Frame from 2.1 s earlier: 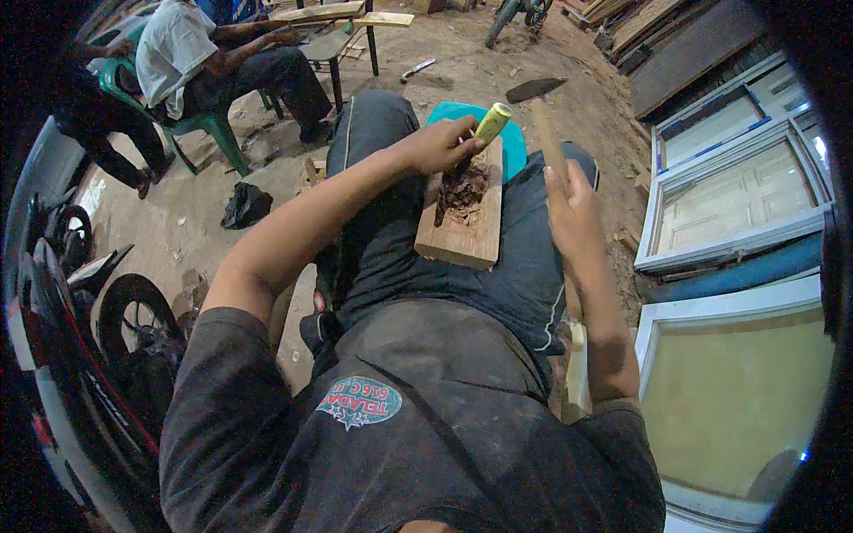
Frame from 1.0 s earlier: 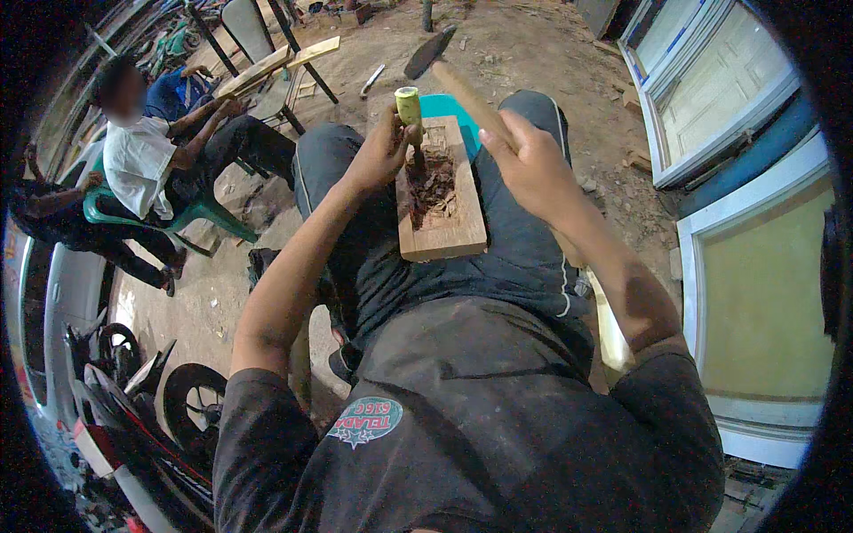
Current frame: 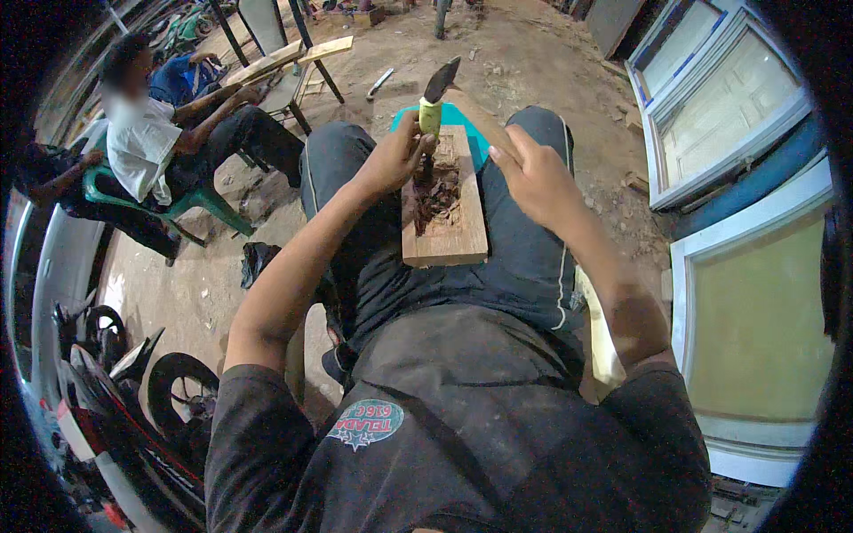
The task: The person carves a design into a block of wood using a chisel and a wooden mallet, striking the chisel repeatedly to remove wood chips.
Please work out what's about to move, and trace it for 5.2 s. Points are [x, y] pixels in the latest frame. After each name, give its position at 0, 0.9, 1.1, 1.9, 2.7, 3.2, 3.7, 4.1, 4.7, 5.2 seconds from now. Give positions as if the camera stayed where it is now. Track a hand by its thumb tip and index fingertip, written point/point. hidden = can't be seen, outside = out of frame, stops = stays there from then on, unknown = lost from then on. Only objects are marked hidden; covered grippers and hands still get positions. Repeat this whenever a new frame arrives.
hammer with wooden handle: [496, 136] [504, 127] [504, 124] [501, 119] [497, 125] [499, 123] [498, 125] [501, 119] [500, 127] [497, 128]

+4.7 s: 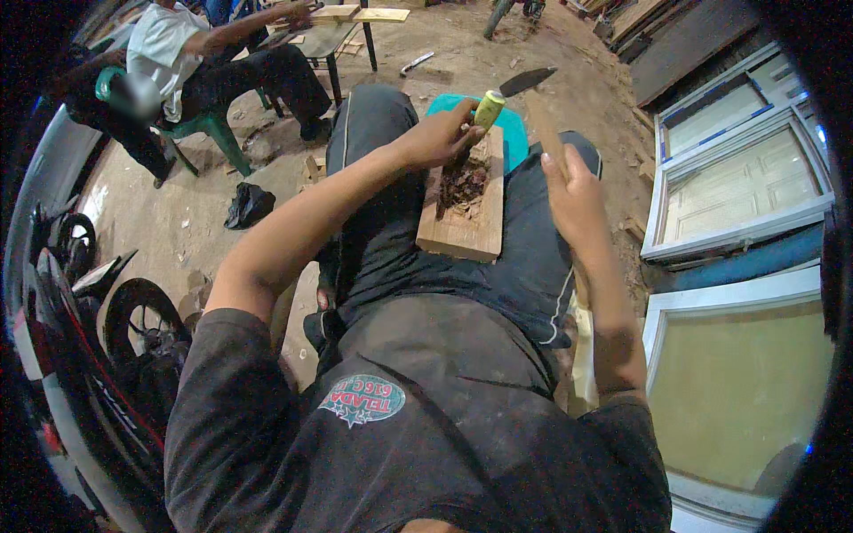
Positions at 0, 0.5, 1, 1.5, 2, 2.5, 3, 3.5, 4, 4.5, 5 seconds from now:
hammer with wooden handle: [550, 143] [548, 143] [555, 137] [550, 140] [550, 140] [556, 138] [548, 142] [549, 138] [576, 131] [558, 142] [556, 146]

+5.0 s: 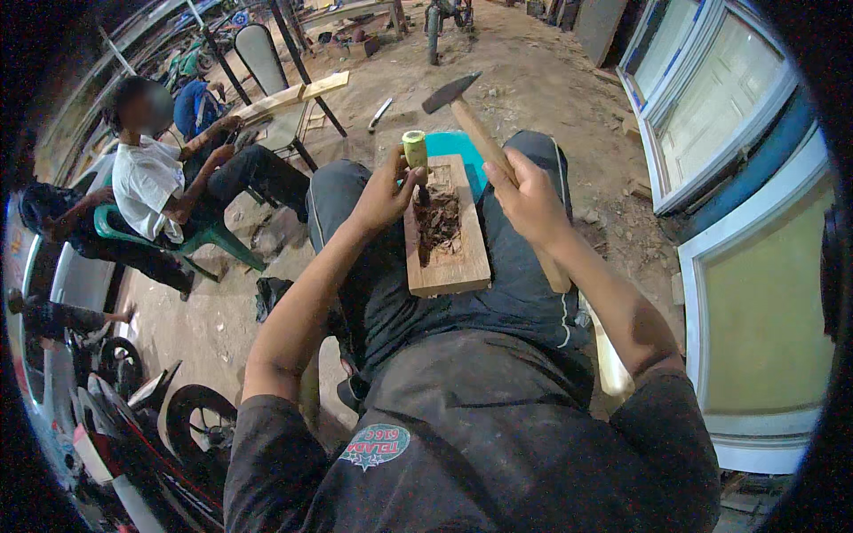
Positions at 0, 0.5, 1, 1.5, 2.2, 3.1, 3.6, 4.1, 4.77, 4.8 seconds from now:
hammer with wooden handle: [494, 156] [510, 176] [507, 151] [478, 159] [497, 156] [494, 153] [511, 131] [488, 157] [498, 134] [497, 133]
left hand: [421, 169]/[414, 151] [422, 170]/[412, 151] [428, 175]/[423, 154] [434, 175]/[432, 151] stops
right hand: [484, 169]/[493, 169] [500, 173]/[488, 168] [505, 159]/[492, 159] [488, 178]/[491, 168] [497, 173]/[501, 172] [499, 172]/[510, 170] [503, 162]/[511, 165] [493, 174]/[506, 179] [498, 159]/[514, 168] [495, 163]/[512, 170]

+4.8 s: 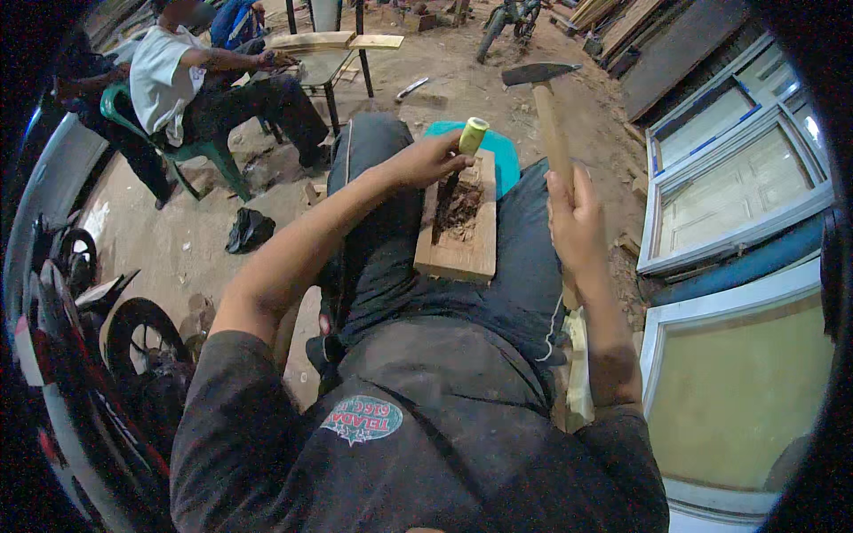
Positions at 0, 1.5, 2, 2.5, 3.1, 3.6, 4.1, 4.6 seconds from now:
hammer with wooden handle: [557, 152] [539, 167] [583, 140] [538, 165] [556, 150] [575, 160] [574, 171] [595, 185]
right hand: [548, 177]/[555, 189] [538, 189]/[547, 191] [560, 157]/[564, 163] [535, 177]/[539, 175] [549, 169]/[549, 163] [552, 170]/[545, 167] [561, 184]/[551, 179] [571, 192]/[561, 183]

